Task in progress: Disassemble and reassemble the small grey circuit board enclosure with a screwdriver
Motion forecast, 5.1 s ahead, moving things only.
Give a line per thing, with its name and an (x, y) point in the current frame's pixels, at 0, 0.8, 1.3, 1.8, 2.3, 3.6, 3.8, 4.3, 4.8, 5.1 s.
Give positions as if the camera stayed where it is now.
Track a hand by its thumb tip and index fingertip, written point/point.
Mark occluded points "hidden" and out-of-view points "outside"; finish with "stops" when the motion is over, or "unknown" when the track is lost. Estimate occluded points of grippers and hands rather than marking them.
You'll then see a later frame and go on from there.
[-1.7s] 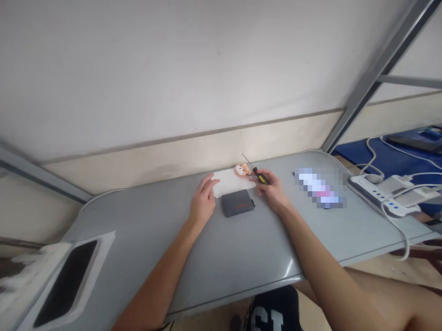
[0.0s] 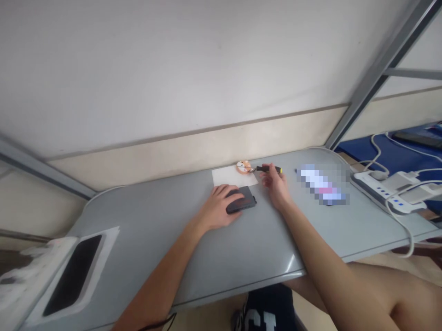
black and yellow screwdriver: (262, 168) (272, 196) (266, 198) (268, 198) (269, 196) (254, 204) (268, 195) stops
left hand: (240, 211)/(245, 200) (230, 197)/(236, 195) (228, 195)/(234, 195) (231, 198)/(237, 197) (230, 198)/(236, 197) (230, 198)/(237, 197) (232, 199)/(238, 197) (237, 205)/(244, 197) (238, 205)/(247, 198) (242, 210)/(251, 202)
right hand: (270, 164)/(263, 167) (269, 190)/(268, 196) (266, 192)/(267, 200) (267, 192)/(270, 200) (269, 189)/(269, 197) (254, 196)/(253, 205) (266, 188)/(266, 195) (272, 185)/(273, 192) stops

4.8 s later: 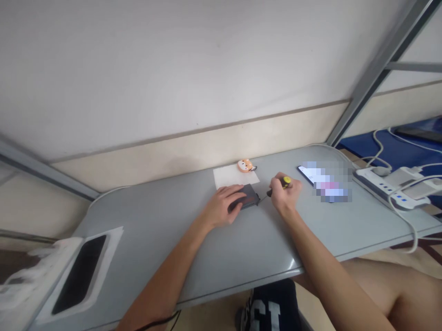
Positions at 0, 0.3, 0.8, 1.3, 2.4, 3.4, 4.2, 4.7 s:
black and yellow screwdriver: (273, 191) (273, 192) (272, 190) (273, 191) (274, 184) (269, 182) (272, 180) (268, 183)
grey enclosure lid: (244, 196) (245, 196) (245, 196) (245, 196) (245, 195) (240, 197) (240, 196) (237, 212)
enclosure base with circuit board: (244, 200) (245, 200) (245, 200) (245, 200) (245, 198) (241, 201) (240, 200) (237, 215)
left hand: (240, 204)/(249, 196) (244, 208)/(253, 200) (243, 208)/(253, 200) (243, 207)/(253, 200) (250, 207)/(250, 205) (221, 180)/(223, 181) (235, 200)/(236, 193) (228, 194)/(236, 197)
right hand: (273, 183)/(274, 189) (273, 183)/(274, 189) (273, 182)/(274, 189) (273, 182)/(273, 189) (279, 172)/(275, 181) (276, 171)/(272, 177) (280, 171)/(275, 176) (272, 173)/(268, 180)

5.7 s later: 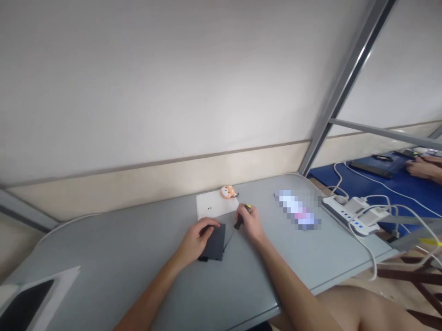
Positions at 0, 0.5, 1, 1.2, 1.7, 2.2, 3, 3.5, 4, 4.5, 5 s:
black and yellow screwdriver: (238, 223) (238, 224) (248, 214) (246, 213) (246, 212) (245, 211) (246, 212) (261, 216) (254, 220) stops
grey enclosure lid: (214, 241) (214, 241) (215, 241) (215, 241) (212, 241) (212, 241) (213, 242) (225, 239) (226, 233) (229, 233) (229, 232)
enclosure base with circuit board: (214, 245) (214, 245) (215, 244) (215, 245) (212, 245) (212, 245) (213, 246) (225, 244) (226, 237) stops
left hand: (213, 226)/(219, 228) (213, 226)/(220, 230) (220, 239)/(225, 233) (221, 237)/(224, 234) (209, 220)/(211, 222) (212, 211)/(212, 212) (207, 243)/(212, 223) (226, 248)/(222, 224) (228, 251)/(221, 227) (226, 251)/(224, 227) (228, 250)/(225, 223)
right hand: (239, 209)/(238, 220) (236, 211)/(236, 222) (249, 203)/(247, 211) (249, 202)/(246, 209) (250, 202)/(248, 208) (249, 202)/(246, 207) (249, 203)/(247, 208) (262, 200)/(262, 209) (254, 209)/(256, 217) (252, 210)/(256, 221) (256, 211)/(256, 223)

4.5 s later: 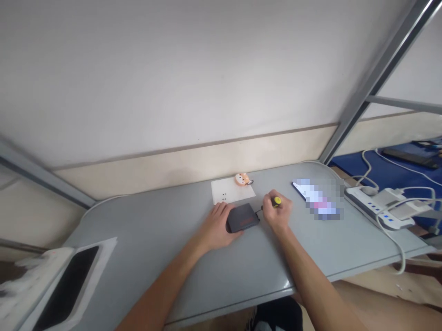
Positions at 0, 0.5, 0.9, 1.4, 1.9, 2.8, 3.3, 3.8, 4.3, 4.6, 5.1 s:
black and yellow screwdriver: (267, 206) (268, 206) (254, 215) (261, 209) (264, 205) (256, 208) (251, 199) (247, 193) (247, 192) (247, 193) (251, 192)
grey enclosure lid: (242, 217) (242, 216) (242, 216) (254, 213) (260, 210) stops
right hand: (267, 197)/(270, 207) (271, 197)/(271, 209) (249, 208)/(249, 219) (261, 200)/(261, 209) (267, 196)/(266, 206) (256, 198)/(259, 209) (247, 188)/(249, 192) (249, 175)/(248, 185) (254, 173)/(252, 185) (250, 175)/(250, 187) (255, 172)/(256, 186)

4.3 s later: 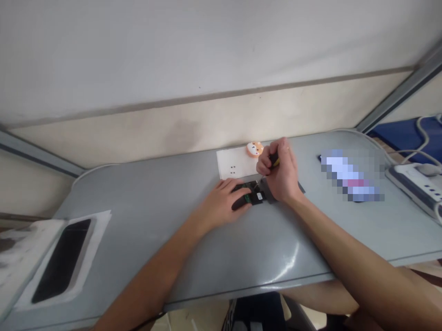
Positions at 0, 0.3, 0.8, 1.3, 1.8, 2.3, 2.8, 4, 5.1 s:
right hand: (285, 137)/(276, 157) (280, 140)/(273, 160) (285, 137)/(282, 158) (278, 139)/(267, 151) (276, 137)/(261, 150) (276, 136)/(271, 145) (276, 136)/(271, 147) (280, 134)/(277, 149) (286, 129)/(274, 148)

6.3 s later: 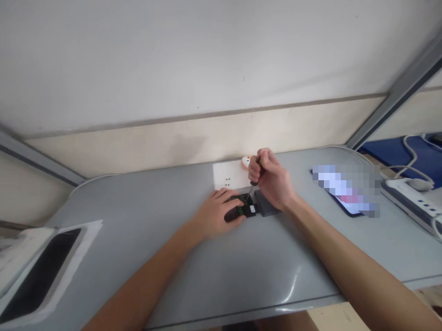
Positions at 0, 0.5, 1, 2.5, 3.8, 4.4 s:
left hand: (244, 217)/(245, 208) (243, 216)/(247, 206) (244, 216)/(245, 208) (226, 210)/(250, 195) (241, 213)/(250, 199) (246, 217)/(246, 209)
right hand: (263, 150)/(262, 161) (264, 148)/(267, 161) (265, 148)/(266, 161) (257, 159)/(247, 167) (263, 151)/(262, 165) (262, 151)/(263, 161)

